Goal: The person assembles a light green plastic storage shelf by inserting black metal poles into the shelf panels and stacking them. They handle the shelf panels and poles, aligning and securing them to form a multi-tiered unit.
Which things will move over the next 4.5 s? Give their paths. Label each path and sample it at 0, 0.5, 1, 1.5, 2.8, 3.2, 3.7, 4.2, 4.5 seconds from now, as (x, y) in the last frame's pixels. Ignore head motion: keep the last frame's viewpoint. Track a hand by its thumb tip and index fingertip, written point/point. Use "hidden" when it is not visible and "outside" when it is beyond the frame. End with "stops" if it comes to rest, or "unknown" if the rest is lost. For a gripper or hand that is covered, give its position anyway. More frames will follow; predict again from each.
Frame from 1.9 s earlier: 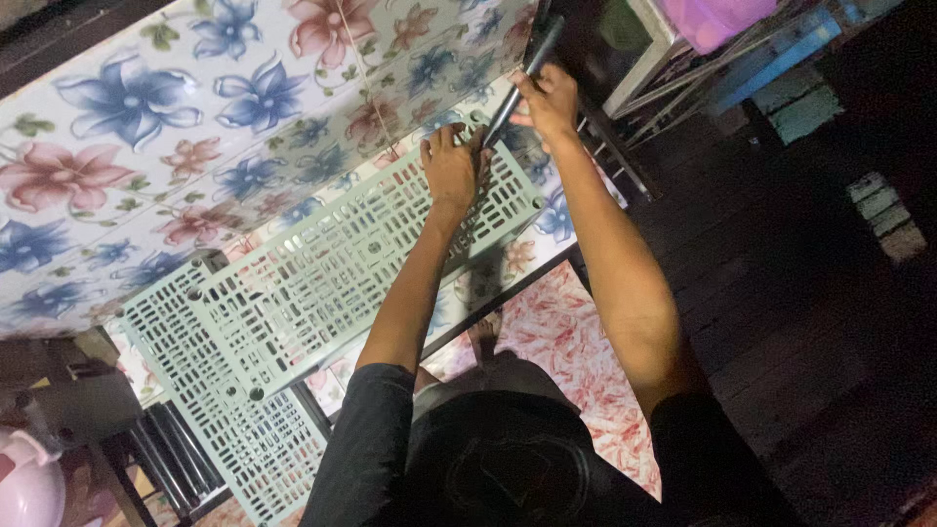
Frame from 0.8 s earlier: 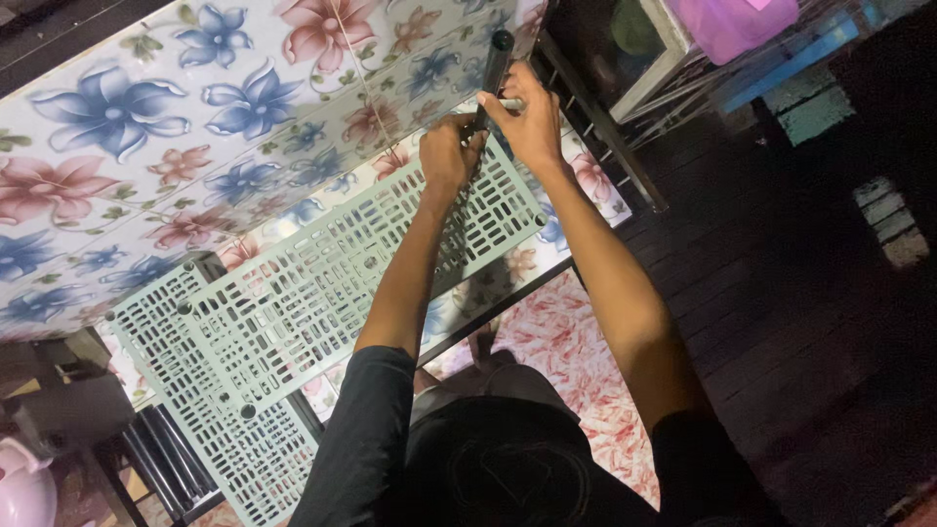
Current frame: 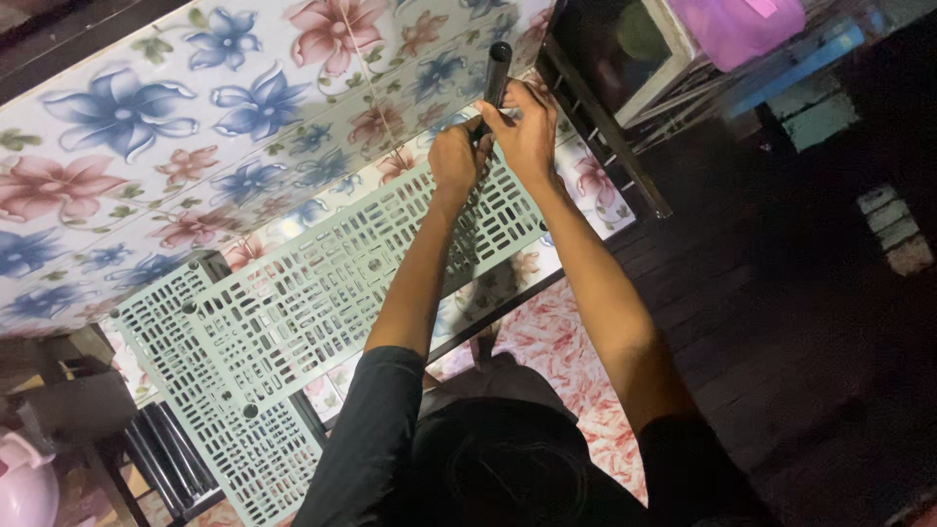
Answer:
black metal pole: hidden hidden hidden hidden (185, 466) (188, 471) (151, 413) (195, 309) (200, 302)
left hand: (489, 136)/(481, 122) (486, 146)/(481, 136) (428, 215)/(409, 179) (304, 321)/(275, 296) (221, 500)/(199, 503) (213, 503)/(200, 499) (192, 460)/(170, 457) (223, 375)/(201, 368) (227, 364)/(204, 360)
right hand: (479, 106)/(496, 90) (478, 114)/(496, 110) (438, 196)/(453, 160) (302, 306)/(292, 267) (165, 439)/(142, 425) (151, 447)/(143, 431) (110, 371)/(75, 347) (188, 278)/(189, 276) (190, 275)/(192, 275)

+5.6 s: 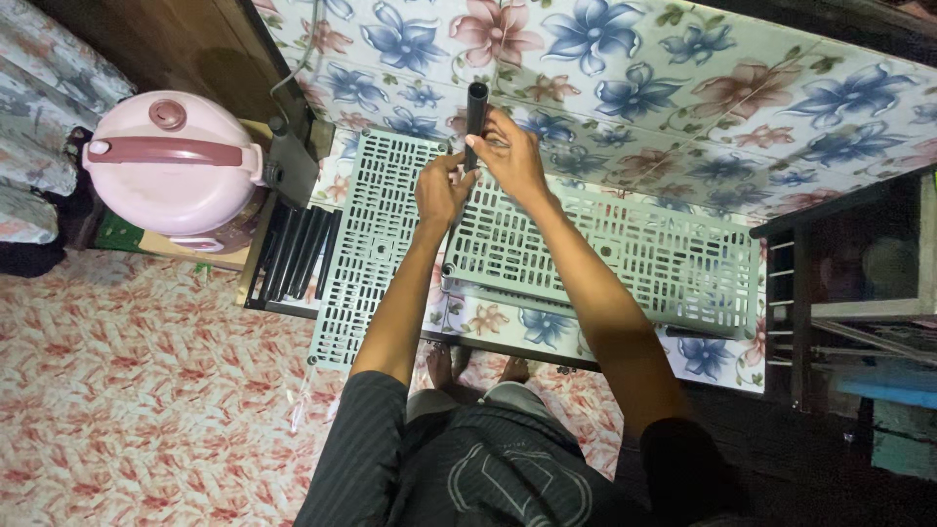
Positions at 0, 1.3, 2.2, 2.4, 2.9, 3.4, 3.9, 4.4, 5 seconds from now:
black metal pole: (474, 127) (470, 122) (467, 129) (453, 139) stops
black metal pole: (326, 255) (326, 255) (326, 255) (326, 255) (326, 255) (326, 255) (326, 255) (326, 255) (305, 254)
left hand: (477, 174)/(467, 156) (472, 152)/(464, 129) (465, 164)/(458, 150) (463, 194)/(444, 157) (459, 210)/(443, 167) (448, 246)/(440, 219) (373, 300)/(364, 288) (304, 299)/(279, 293) (306, 288)/(282, 284)
right hand: (471, 140)/(477, 110) (465, 125)/(472, 115) (457, 142)/(469, 138) (459, 175)/(468, 158) (462, 187)/(476, 163) (446, 228)/(461, 202) (334, 289)/(346, 262) (320, 250)/(322, 227) (303, 216)/(307, 196)

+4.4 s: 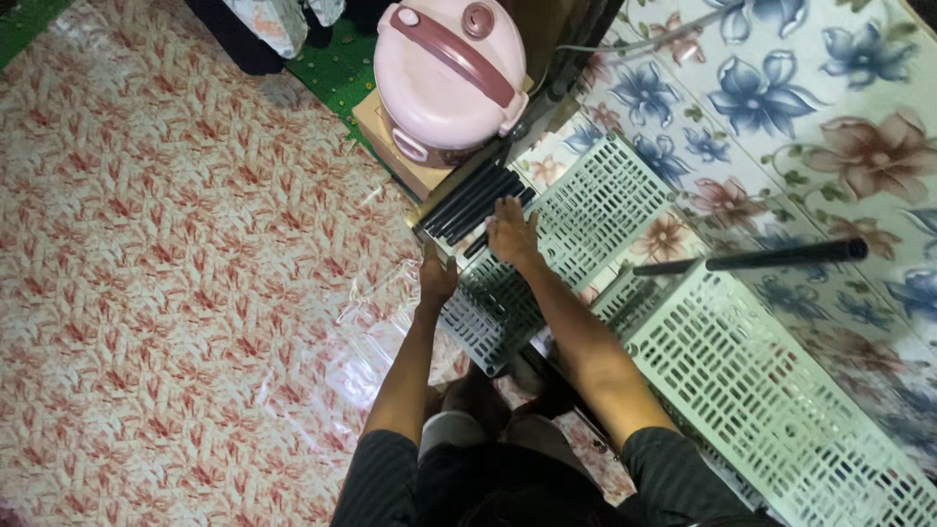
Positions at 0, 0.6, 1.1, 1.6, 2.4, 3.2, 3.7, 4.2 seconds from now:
black metal pole: (498, 224) (484, 220) (573, 234) (663, 299) (670, 287) (670, 321) (664, 334) (658, 333)
left hand: (452, 255)/(432, 234) (461, 247)/(441, 229) (570, 291)/(568, 289) (634, 356)/(635, 314) (635, 350)/(636, 303) (630, 343)/(640, 316) (634, 347)/(642, 321) (627, 344)/(635, 316)
right hand: (490, 220)/(501, 199) (496, 181)/(509, 165) (569, 203)/(599, 167) (638, 290)/(695, 274) (647, 286)/(652, 273) (657, 341)/(671, 317) (658, 348)/(669, 322) (652, 348)/(659, 329)

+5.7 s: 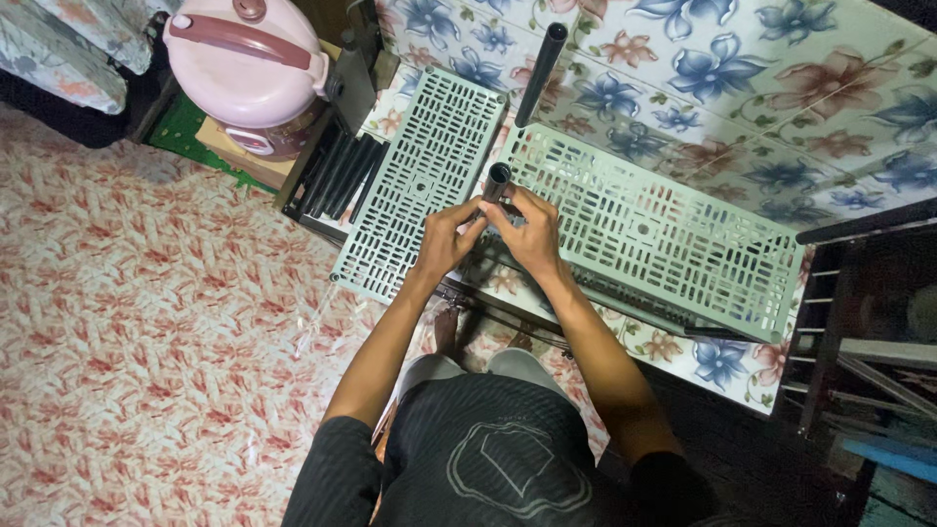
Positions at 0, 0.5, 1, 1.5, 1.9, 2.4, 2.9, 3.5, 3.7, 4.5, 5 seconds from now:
black metal pole: (490, 195) (492, 197) (497, 196) (494, 196) (494, 198) (507, 208) stops
black metal pole: hidden hidden hidden hidden hidden (363, 187) (363, 187) (363, 187) (352, 193) (354, 166) (401, 136)
left hand: (484, 220)/(483, 194) (485, 222)/(481, 198) (490, 222)/(485, 196) (486, 223)/(488, 196) (486, 226)/(488, 199) (484, 236)/(480, 204) (404, 254)/(394, 232) (357, 227)/(341, 224) (361, 224)/(353, 227) (363, 217)/(353, 213) (408, 190)/(395, 174)
right hand: (484, 206)/(493, 189) (489, 210)/(492, 189) (491, 209)/(492, 186) (488, 209)/(492, 193) (488, 212)/(493, 193) (478, 248)/(500, 212) (403, 258)/(412, 227) (366, 165)/(376, 143) (364, 155)/(373, 134) (363, 131)/(357, 100) (406, 109)/(409, 67)

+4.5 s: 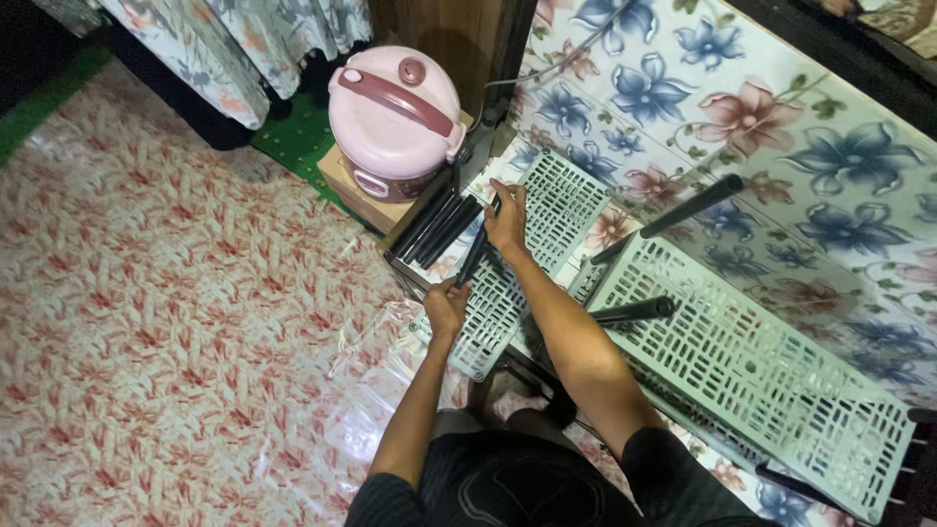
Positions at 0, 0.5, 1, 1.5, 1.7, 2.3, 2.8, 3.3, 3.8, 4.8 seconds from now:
black metal pole: (479, 243) (549, 242) (771, 342) (806, 363) (826, 378) (877, 419) (893, 458) (926, 507) outside outside
left hand: (469, 286)/(460, 279) (528, 279)/(518, 261) (662, 328)/(671, 301) (559, 389)/(560, 362) (680, 422)/(693, 394) (754, 401)/(769, 369) (812, 445)/(829, 425) (848, 489)/(860, 475) outside outside
right hand: (490, 210)/(493, 183) (563, 221)/(578, 189) (775, 320)/(806, 287) (821, 356)/(866, 330) (844, 372)/(893, 347) (902, 422)/outside outside outside outside outside

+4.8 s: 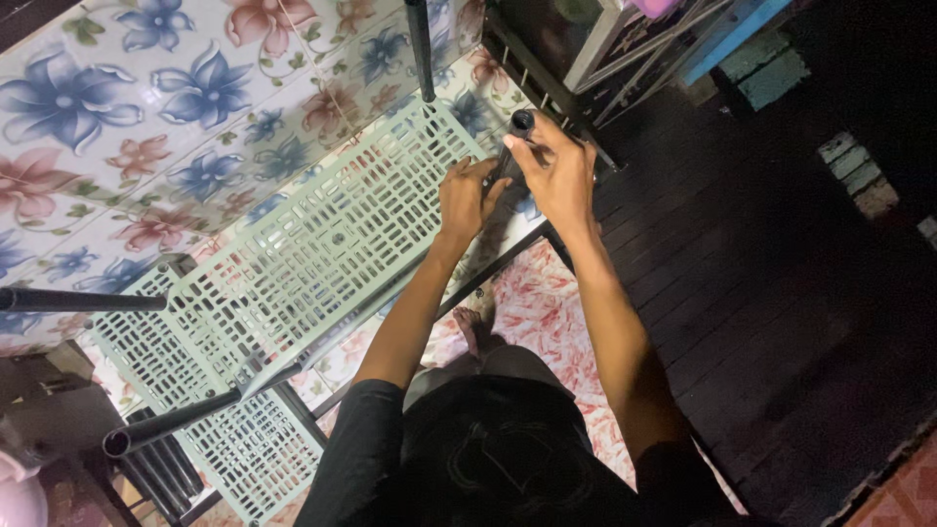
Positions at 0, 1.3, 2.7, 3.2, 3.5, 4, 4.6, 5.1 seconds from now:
black metal pole: (508, 149) (508, 157) (521, 156) (565, 146) stops
left hand: (509, 180)/(494, 162) (510, 182)/(500, 164) (513, 187)/(510, 164) (417, 253)/(397, 221) (348, 346)/(315, 320) (308, 493)/(258, 484) (313, 498)/(279, 505) outside
right hand: (510, 140)/(523, 114) (506, 148)/(512, 131) (511, 155)/(520, 153) (418, 260)/(426, 218) (348, 347)/(333, 313) (298, 507)/(263, 484) (308, 508)/(285, 491) (262, 445)/(263, 413)

